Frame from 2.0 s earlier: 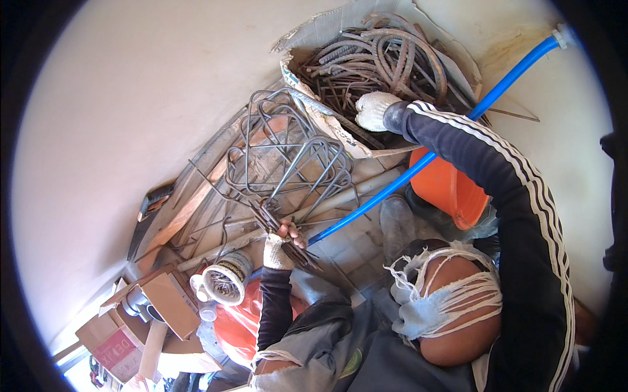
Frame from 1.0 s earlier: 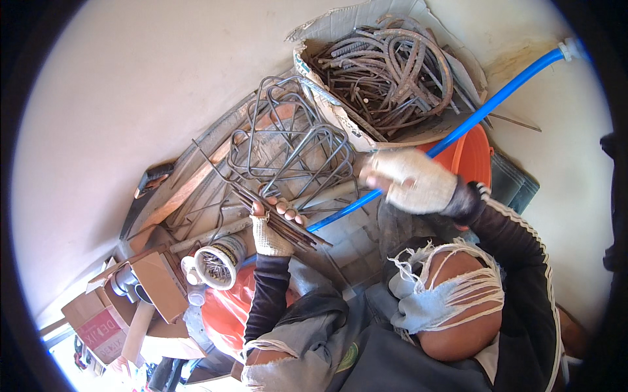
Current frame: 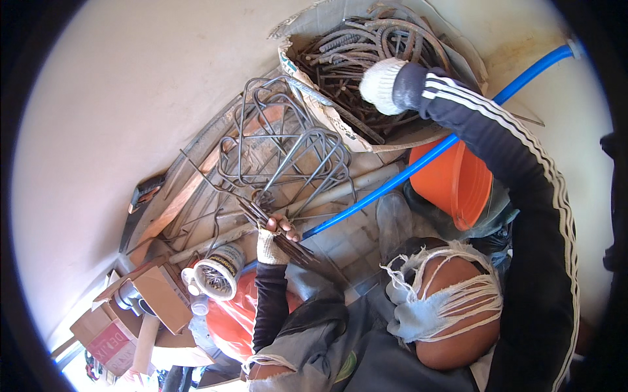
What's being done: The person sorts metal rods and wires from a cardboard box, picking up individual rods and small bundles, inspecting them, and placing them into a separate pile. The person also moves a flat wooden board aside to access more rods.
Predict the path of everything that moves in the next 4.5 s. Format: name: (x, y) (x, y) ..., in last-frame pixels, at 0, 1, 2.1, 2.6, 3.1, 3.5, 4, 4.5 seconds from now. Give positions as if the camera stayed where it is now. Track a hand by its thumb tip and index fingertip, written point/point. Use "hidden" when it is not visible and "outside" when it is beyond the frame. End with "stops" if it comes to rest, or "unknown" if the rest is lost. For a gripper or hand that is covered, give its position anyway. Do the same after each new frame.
short thin metal rod: hidden hidden hidden hidden hidden (323, 62) (316, 129) hidden
left hand: (268, 221)/(278, 218) (269, 221)/(279, 217) (271, 222)/(280, 218) (272, 221)/(280, 217) (269, 224)/(277, 218) (268, 225)/(277, 218) (259, 215)/(284, 204) (270, 219)/(279, 217)
right hand: (380, 99)/(380, 95) (337, 85)/(338, 82) (337, 60)/(332, 58) (357, 8)/(357, 10) (330, 84)/(331, 79) (334, 78)/(334, 74) (317, 136)/(314, 129) (346, 65)/(345, 64)

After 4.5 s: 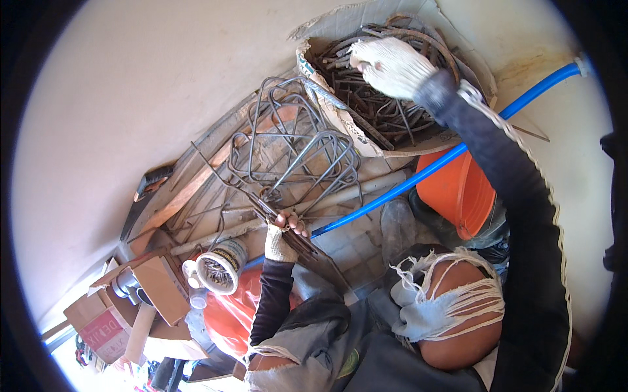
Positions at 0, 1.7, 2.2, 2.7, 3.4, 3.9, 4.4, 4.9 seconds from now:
tangle of curved rebar pieces: (404, 51) (402, 65) (404, 51) (404, 46) (398, 47) (402, 55) stops
left hand: (276, 217)/(285, 215) (281, 224)/(289, 218) (283, 223)/(291, 217) stops
right hand: (362, 70)/(361, 69) (370, 38)/(360, 36) (368, 86)/(371, 81) (355, 67)/(338, 51) (357, 60)/(347, 43) (350, 82)/(355, 75) (349, 81)/(365, 74) (343, 73)/(362, 70)

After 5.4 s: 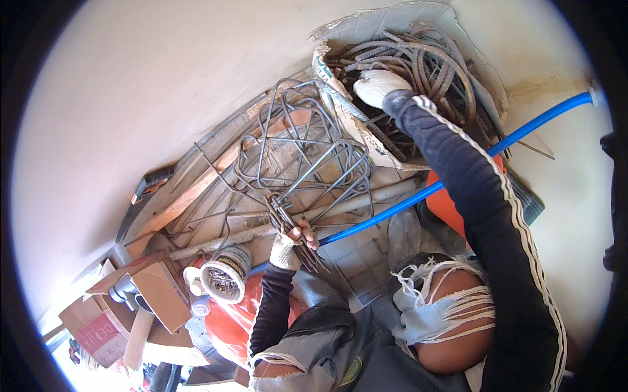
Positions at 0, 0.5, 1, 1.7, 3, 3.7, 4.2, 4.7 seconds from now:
tangle of curved rebar pieces: (417, 64) (417, 64) (417, 64) (413, 66) (412, 66) (409, 79) stops
left hand: (296, 230)/(302, 224) (298, 232)/(306, 225) (296, 232)/(304, 226) (299, 233)/(307, 227) (300, 234)/(307, 228) (285, 222)/(299, 221) (290, 224)/(302, 220) (299, 230)/(303, 222)
right hand: (358, 91)/(364, 84) (369, 92)/(374, 88) (357, 92)/(363, 89) (368, 94)/(363, 81) (365, 99)/(364, 91) (412, 154)/(414, 145) (440, 167)/(432, 153) (394, 177)/(387, 165)

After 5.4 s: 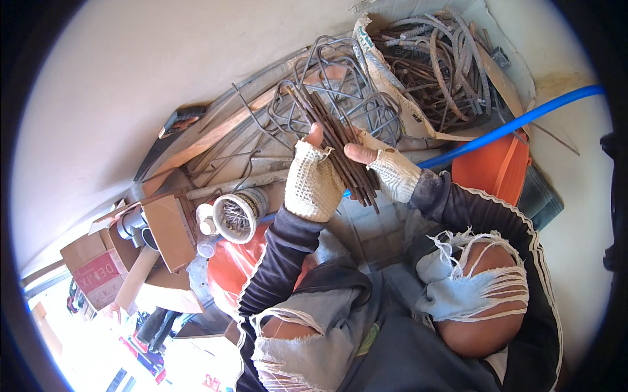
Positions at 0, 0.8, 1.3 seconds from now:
bundle of short rusty metal rods: (336, 145) (361, 161) (342, 199)
left hand: (303, 130)/(346, 125) (332, 164)/(322, 135) (341, 191)/(343, 186)
right hand: (351, 147)/(333, 143) (355, 179)/(355, 182) (344, 220)/(341, 228)

